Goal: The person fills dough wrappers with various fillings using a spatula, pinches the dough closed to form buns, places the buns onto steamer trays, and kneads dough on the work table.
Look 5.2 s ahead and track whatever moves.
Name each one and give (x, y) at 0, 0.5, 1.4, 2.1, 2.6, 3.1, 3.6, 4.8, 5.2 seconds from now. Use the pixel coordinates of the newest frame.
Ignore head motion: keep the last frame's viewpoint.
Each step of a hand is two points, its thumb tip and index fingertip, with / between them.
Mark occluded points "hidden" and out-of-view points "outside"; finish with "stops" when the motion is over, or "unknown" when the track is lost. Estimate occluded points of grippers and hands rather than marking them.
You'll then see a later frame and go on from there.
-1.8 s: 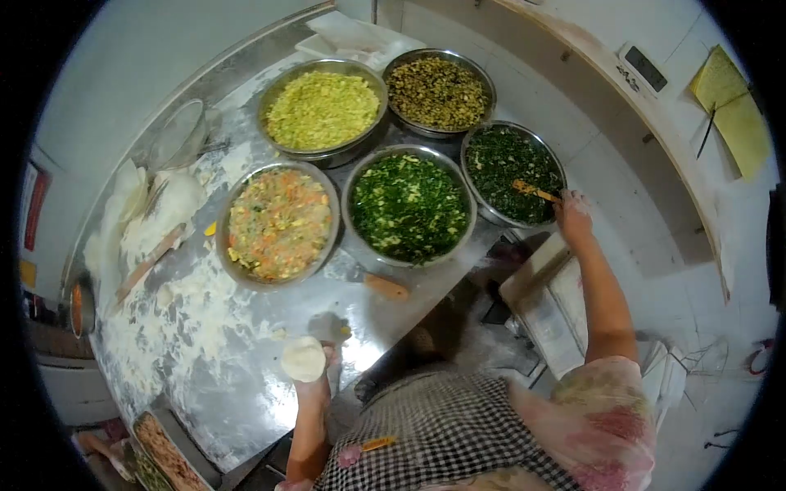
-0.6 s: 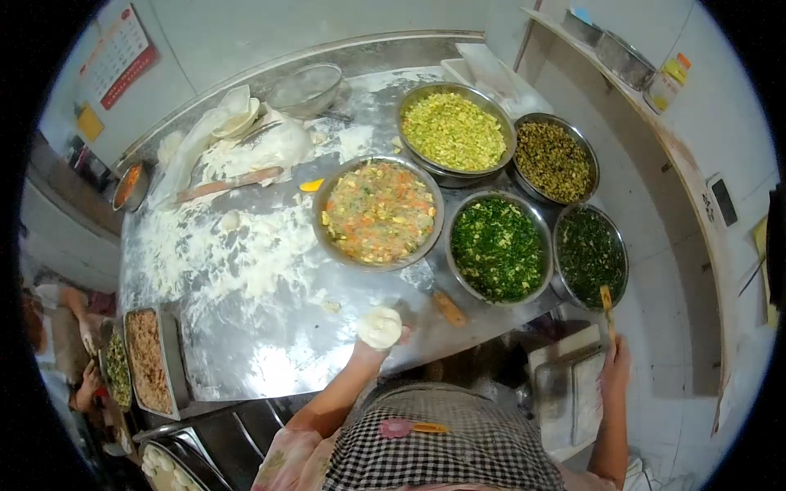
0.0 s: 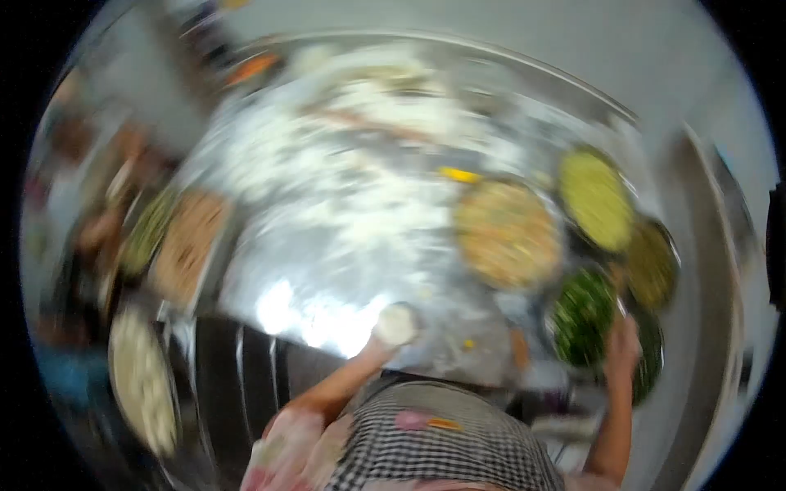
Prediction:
wooden spatula: (618, 288) (602, 282) (561, 267) (217, 218) (225, 214) (216, 220) (215, 229) (167, 229) (214, 214)
dough wrapper / bun: (395, 324) (415, 322) (344, 317) (181, 323) (172, 307) (170, 278) (173, 263) (165, 240) (165, 253)
left hand: (417, 336)/(416, 316) (430, 335)/(421, 318) (366, 324)/(354, 309) (187, 317)/(186, 310) (174, 303)/(171, 296) (176, 272)/(172, 270) (179, 256)/(176, 254) (177, 240)/(163, 228) (174, 252)/(164, 244)
right hand: (614, 329)/(617, 319) (493, 330)/(500, 314) (546, 313)/(561, 286) (234, 221)/(227, 213) (230, 206)/(229, 207) (220, 214)/(219, 221) (221, 226)/(219, 226) (185, 214)/(169, 218) (227, 209)/(221, 208)

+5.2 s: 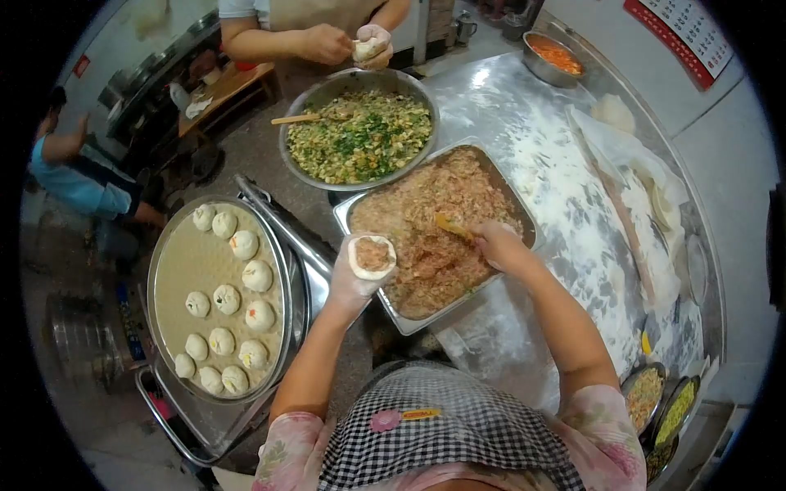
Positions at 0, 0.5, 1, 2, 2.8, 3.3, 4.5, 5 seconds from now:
wooden spatula: (456, 228) (430, 231) (435, 257) (450, 298) (309, 316) (419, 280) (588, 317) (581, 388)
dough wrapper / bun: (372, 257) (398, 235) (406, 250) (382, 295) (246, 261) (206, 249) (223, 261) (223, 261)
dough piece / bun: (615, 279) hidden hidden hidden hidden hidden (577, 315) (530, 357)
left hand: (397, 271)/(374, 238) (425, 263)/(404, 217) (428, 279)/(419, 229) (393, 340)/(392, 306) (308, 330)/(321, 295) (208, 253)/(218, 248) (548, 340)/(557, 312) (537, 362)/(543, 336)
right hand: (484, 244)/(470, 229) (481, 256)/(458, 235) (501, 268)/(473, 250) (454, 331)/(439, 298) (316, 326)/(315, 314) (419, 302)/(421, 284) (584, 343)/(574, 330) (569, 410)/(563, 404)

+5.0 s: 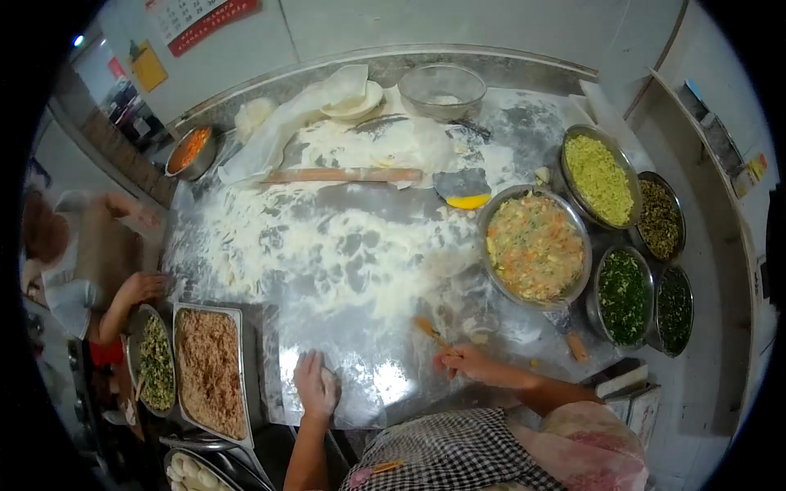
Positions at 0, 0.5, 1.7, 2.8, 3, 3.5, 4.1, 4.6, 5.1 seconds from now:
wooden spatula: (431, 331) (417, 281) (349, 225) (409, 239) (419, 242) (460, 322) (427, 269) (244, 278) (215, 285)
left hand: (339, 378)/(320, 356) (353, 347)/(335, 328) (319, 378)/(304, 363) (331, 383)/(321, 368) (334, 382)/(329, 366) (330, 381)/(320, 364) (326, 379)/(316, 363) (320, 380)/(311, 365) (334, 384)/(329, 369)
right hand: (440, 362)/(435, 360) (432, 308)/(430, 307) (357, 246)/(361, 243) (331, 236)/(334, 223) (428, 267)/(429, 257) (481, 339)/(476, 324) (430, 295)/(422, 278) (260, 287)/(259, 282) (229, 285)/(226, 281)

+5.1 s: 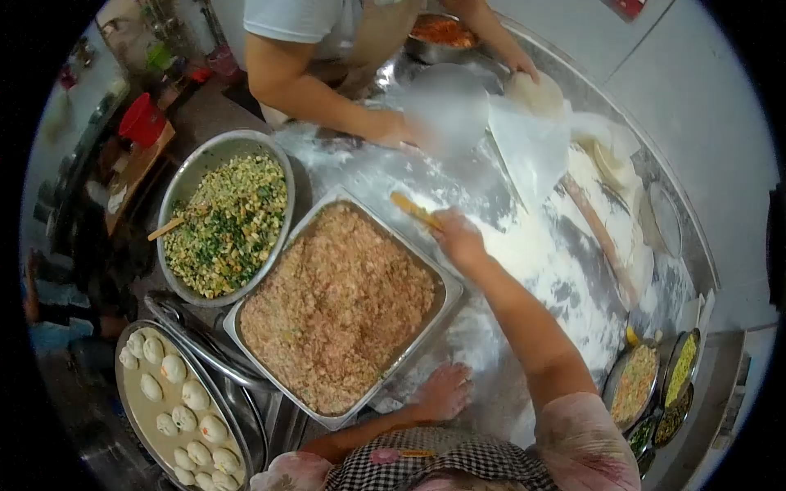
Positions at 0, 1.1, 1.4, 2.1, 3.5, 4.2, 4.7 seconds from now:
wooden spatula: (416, 211) (483, 364) (459, 369) (445, 377) (515, 404) (525, 399) (532, 401)
left hand: (463, 400)/(469, 384) (442, 416)/(454, 383) (443, 418)/(451, 381) (444, 402)/(447, 374) (457, 408)/(467, 391) (467, 399)/(478, 388) (469, 401)/(467, 391)
right hand: (439, 231)/(436, 221) (475, 388)/(472, 388) (453, 393)/(451, 388) (441, 394)/(437, 382) (513, 431)/(521, 426) (520, 415)/(520, 417) (526, 418)/(522, 418)

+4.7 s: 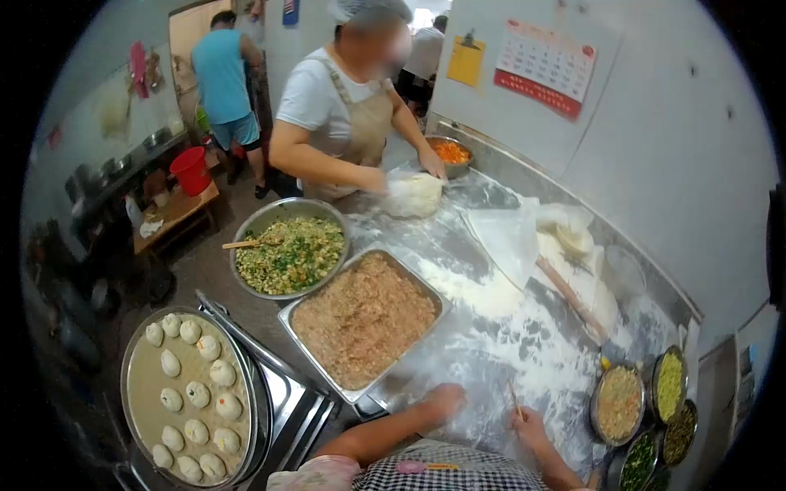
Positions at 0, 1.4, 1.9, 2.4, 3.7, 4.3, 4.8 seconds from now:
wooden spatula: (516, 400) (500, 394) (398, 337) (390, 315) (384, 301) (372, 299) (357, 301)
dough piece / bun: hidden (454, 392) (401, 393) (314, 365) (309, 322) (325, 316) (335, 299)
left hand: (463, 408)/(461, 402) (453, 387)/(438, 384) (409, 389)/(403, 373) (326, 364)/(316, 349) (332, 326)/(309, 307) (346, 324)/(324, 303) (358, 313)/(343, 279)
right hand: (513, 415)/(510, 418) (507, 414)/(501, 407) (424, 357)/(420, 357) (403, 317)/(403, 316) (409, 308)/(400, 301) (388, 306)/(377, 303) (395, 307)/(367, 295)

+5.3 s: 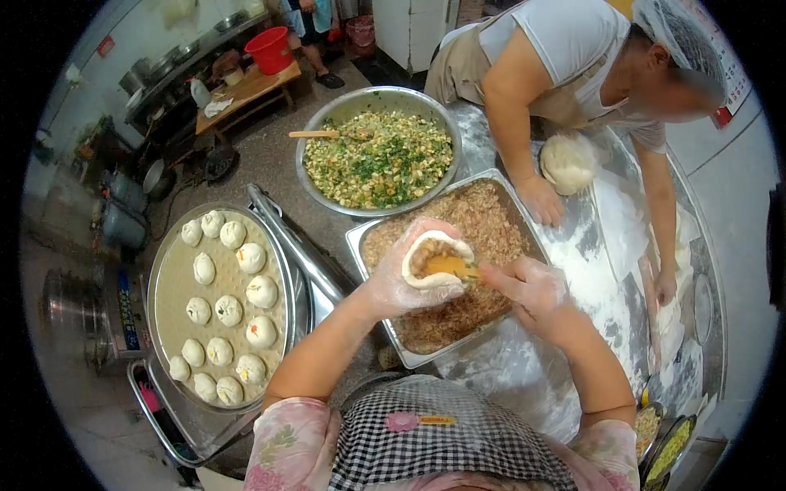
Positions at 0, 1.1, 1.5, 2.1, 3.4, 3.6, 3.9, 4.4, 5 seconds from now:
wooden spatula: (454, 268) (496, 264) (474, 277) (490, 269) (496, 320) (501, 325) (428, 386) (273, 368) (214, 249)
dough wrapper / bun: (204, 268) (204, 268) (204, 268) (204, 268) (204, 268) (204, 268) (204, 268) (204, 268) (221, 267)
dough piece / bun: (437, 261) (419, 255) (437, 275) (430, 277) (463, 332) (465, 359) (386, 381) (281, 396) (201, 270)
left hand: (461, 296)/(458, 238) (439, 275)/(427, 231) (463, 297)/(448, 246) (451, 297)/(435, 250) (478, 345)/(481, 314) (475, 378)/(476, 320) (411, 418)/(425, 367) (256, 378)/(281, 359) (204, 278)/(197, 253)
right hand: (515, 291)/(486, 268) (524, 276)/(517, 265) (498, 314)/(488, 292) (511, 315)/(486, 307) (481, 348)/(487, 315) (485, 360)/(485, 335) (437, 403)/(426, 386) (268, 374)/(271, 365) (211, 259)/(221, 257)

